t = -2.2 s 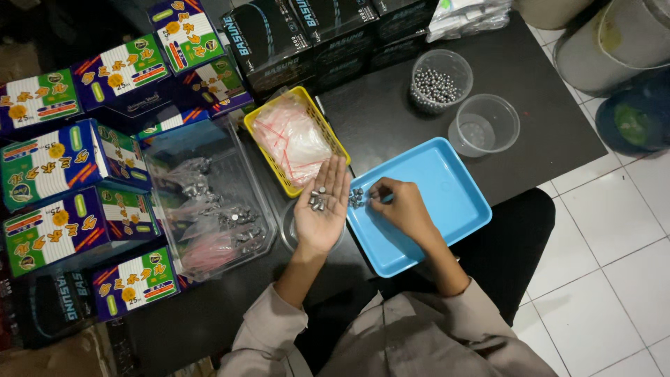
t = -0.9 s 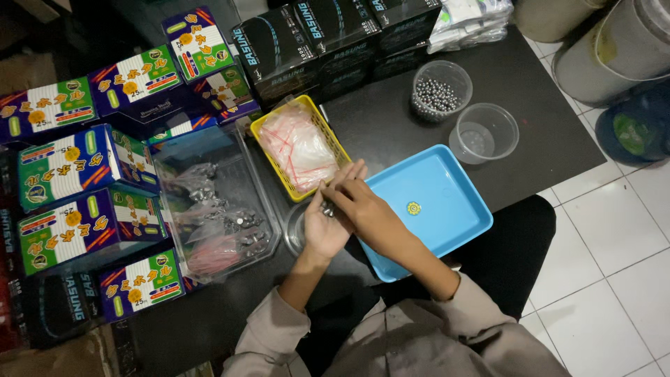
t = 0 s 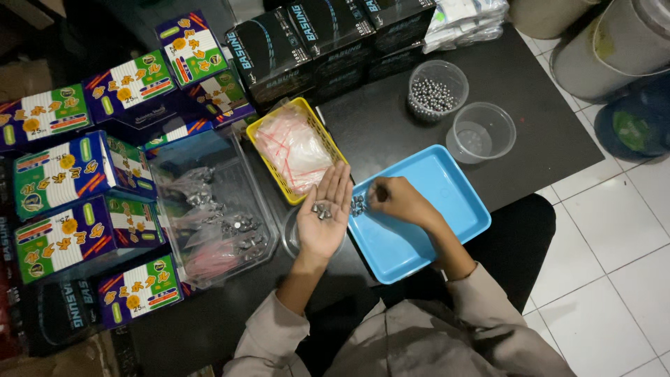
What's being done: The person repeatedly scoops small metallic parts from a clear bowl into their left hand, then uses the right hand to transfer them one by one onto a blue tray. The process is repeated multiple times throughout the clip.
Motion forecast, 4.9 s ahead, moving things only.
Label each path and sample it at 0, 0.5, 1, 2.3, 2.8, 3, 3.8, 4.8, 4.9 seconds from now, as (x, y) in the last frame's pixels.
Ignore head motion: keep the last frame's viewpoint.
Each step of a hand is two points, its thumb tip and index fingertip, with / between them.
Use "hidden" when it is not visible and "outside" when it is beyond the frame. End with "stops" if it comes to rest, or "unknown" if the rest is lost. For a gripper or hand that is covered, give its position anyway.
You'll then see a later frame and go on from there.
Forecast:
right hand: (368, 212)/(373, 202) (371, 198)/(368, 195) (358, 207)/(351, 191) (375, 211)/(372, 202) (375, 219)/(373, 210) (371, 222)/(371, 212) (326, 231)/(321, 220) (374, 211)/(371, 203) (381, 211)/(377, 202)

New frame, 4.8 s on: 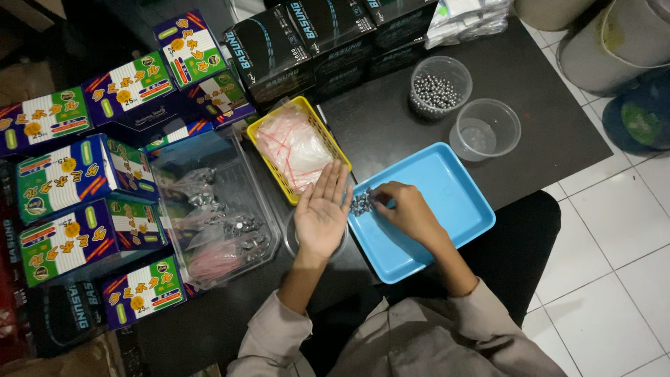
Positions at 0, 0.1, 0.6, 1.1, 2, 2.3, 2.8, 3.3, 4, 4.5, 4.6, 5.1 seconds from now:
clear round plastic bowl: (315, 231) (315, 231) (315, 231) (312, 235) (313, 236) (315, 243) stops
handful of small metal parts: hidden hidden hidden hidden hidden hidden (317, 259) (312, 236) (340, 234) (343, 252) (343, 252) (346, 241)
left hand: (312, 190)/(329, 169) (312, 190)/(330, 169) (290, 237)/(305, 211) (340, 271)/(299, 248) (326, 265)/(312, 279) (334, 264)/(314, 277) (333, 261)/(303, 262) (336, 262)/(285, 258) (308, 271)/(305, 247) (336, 241)/(343, 205) (336, 242)/(344, 204) (338, 226)/(353, 198)
right hand: (376, 211)/(372, 203) (382, 212)/(378, 202) (405, 209)/(398, 200) (341, 253)/(319, 250) (319, 266)/(308, 253) (310, 261)/(298, 260) (295, 240)/(296, 250) (301, 226)/(294, 237) (338, 223)/(316, 223) (366, 252)/(354, 231) (364, 269)/(353, 242) (358, 250)/(355, 241)

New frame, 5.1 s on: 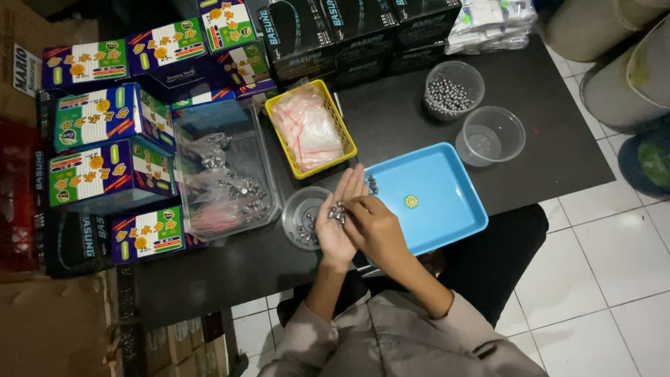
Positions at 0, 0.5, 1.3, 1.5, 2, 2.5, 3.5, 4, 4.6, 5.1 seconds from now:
handful of small metal parts: (337, 214) (326, 219) (327, 217) (327, 217) (328, 213) (325, 212) (332, 216) (320, 234) (306, 256) (296, 265)
left hand: (332, 197)/(350, 175) (319, 205)/(332, 180) (320, 205)/(331, 179) (320, 203)/(332, 178) (321, 197)/(335, 179) (321, 202)/(333, 179) (326, 204)/(344, 182) (338, 223)/(364, 203) (302, 241)/(314, 218) (288, 250)/(299, 226)
right hand: (346, 222)/(345, 213) (391, 194)/(389, 181) (384, 182)/(383, 182) (367, 207)/(363, 194) (335, 233)/(333, 221) (393, 183)/(388, 178) (366, 221)/(363, 213) (353, 244)/(344, 240) (374, 247)/(369, 242) (373, 247)/(367, 235)

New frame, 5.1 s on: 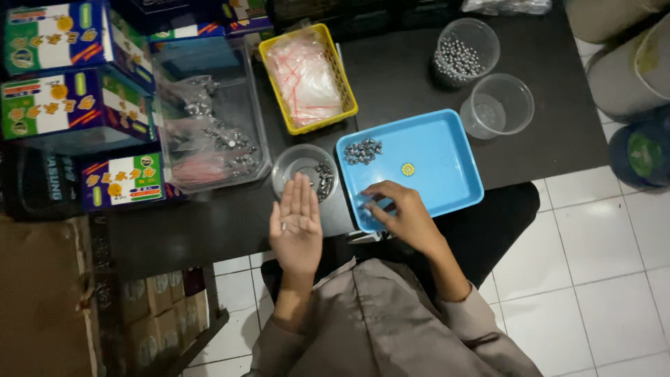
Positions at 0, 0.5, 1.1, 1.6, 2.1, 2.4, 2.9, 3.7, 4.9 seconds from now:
handful of small metal parts: hidden hidden hidden hidden hidden (308, 194) (307, 186) (305, 170) (341, 212)
left hand: (278, 210)/(291, 186) (271, 211)/(298, 182) (327, 208)/(293, 188) (323, 200)/(297, 197) (326, 193)/(296, 187) (324, 189)/(290, 179) (326, 195)/(285, 178) (283, 226)/(275, 189) (330, 193)/(346, 171)
right hand: (367, 213)/(363, 200) (300, 243)/(291, 237) (310, 179)/(310, 180) (325, 199)/(312, 182) (307, 203)/(296, 197) (300, 181)/(290, 185) (291, 185)/(300, 186) (291, 153)/(290, 170) (357, 197)/(353, 194)

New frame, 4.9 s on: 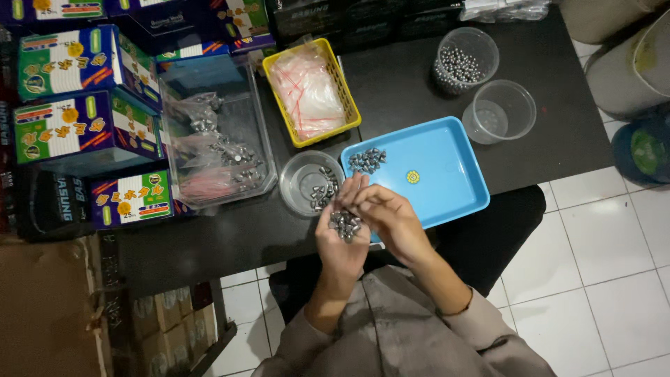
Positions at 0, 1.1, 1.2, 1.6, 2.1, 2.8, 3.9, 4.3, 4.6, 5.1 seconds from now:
handful of small metal parts: (345, 223) (349, 227) (350, 226) (330, 249) (332, 264) (355, 271) (343, 262) (345, 261) (347, 261) (363, 260)
left hand: (334, 205)/(349, 182) (348, 207)/(370, 187) (346, 207)/(366, 186) (323, 233)/(338, 213) (325, 249)/(337, 229) (348, 251)/(364, 224) (333, 249)/(345, 225) (335, 247)/(346, 224) (337, 247)/(349, 223) (355, 245)/(372, 220)
right hand: (361, 209)/(358, 206) (382, 237)/(374, 233) (375, 234)/(366, 225) (384, 226)/(383, 223) (389, 229)/(386, 222) (375, 298)/(361, 280) (393, 246)/(388, 240) (391, 236)/(389, 233) (400, 236)/(391, 228) (381, 278)/(370, 259)

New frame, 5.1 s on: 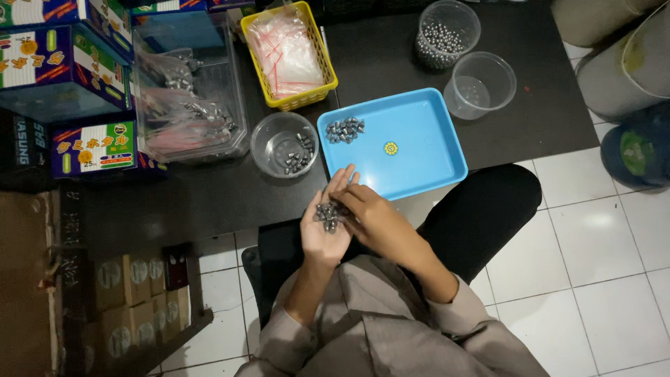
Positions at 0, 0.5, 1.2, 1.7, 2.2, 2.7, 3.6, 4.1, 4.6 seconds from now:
handful of small metal parts: (330, 215) (327, 216) (311, 212) (314, 211) (322, 213) (323, 213) (314, 211) stops
left hand: (322, 198)/(341, 175) (324, 196)/(344, 175) (306, 195)/(321, 173) (306, 195)/(323, 172) (315, 191)/(333, 169) (320, 190)/(342, 173) (307, 195)/(322, 173) stops
right hand: (345, 228)/(334, 206) (347, 216)/(338, 210) (368, 197)/(365, 187) (367, 192)/(368, 188) (335, 227)/(322, 207) (339, 223)/(329, 213) (356, 190)/(350, 186) (359, 185)/(356, 181) (365, 177)/(363, 174)

